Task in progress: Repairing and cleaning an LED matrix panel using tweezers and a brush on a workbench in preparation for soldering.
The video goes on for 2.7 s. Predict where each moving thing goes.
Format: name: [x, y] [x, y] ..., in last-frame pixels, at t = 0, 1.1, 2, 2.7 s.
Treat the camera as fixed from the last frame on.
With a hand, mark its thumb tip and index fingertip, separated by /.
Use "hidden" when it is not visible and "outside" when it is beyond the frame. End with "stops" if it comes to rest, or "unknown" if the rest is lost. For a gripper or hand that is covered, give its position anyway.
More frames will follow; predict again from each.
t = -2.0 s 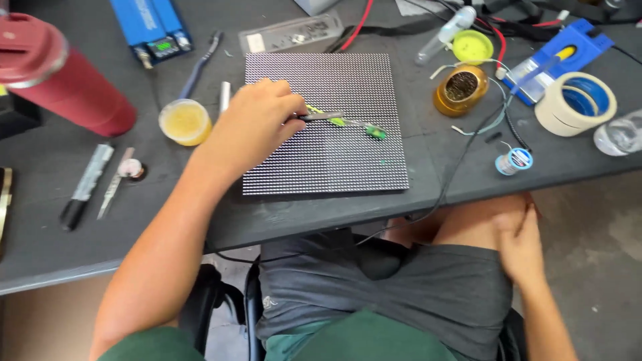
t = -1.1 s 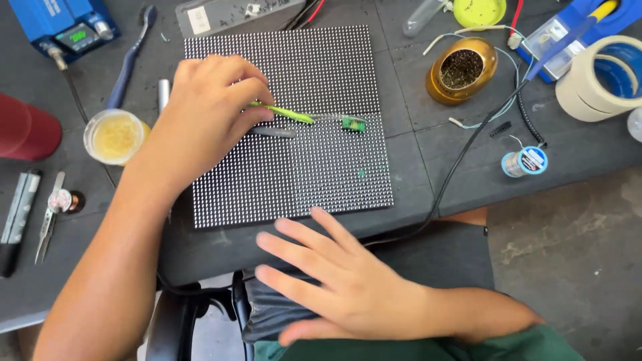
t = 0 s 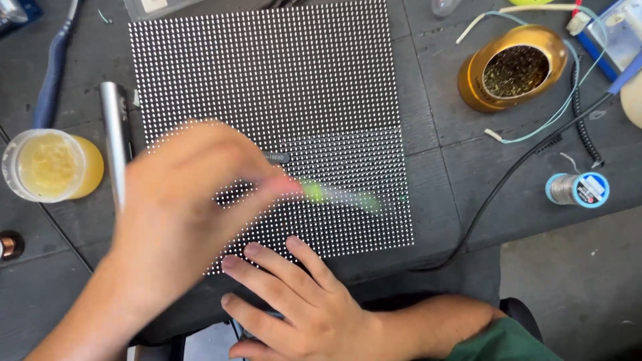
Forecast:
green and clear toothbrush: [303, 189] [337, 206] [326, 186] [295, 202]
left hand: [305, 204]/[296, 201] [318, 203]/[325, 202] [319, 193]/[313, 186] [289, 186]/[265, 193]
right hand: [229, 355]/[228, 298] [241, 327]/[222, 294] [243, 326]/[223, 294] [223, 351]/[222, 302]

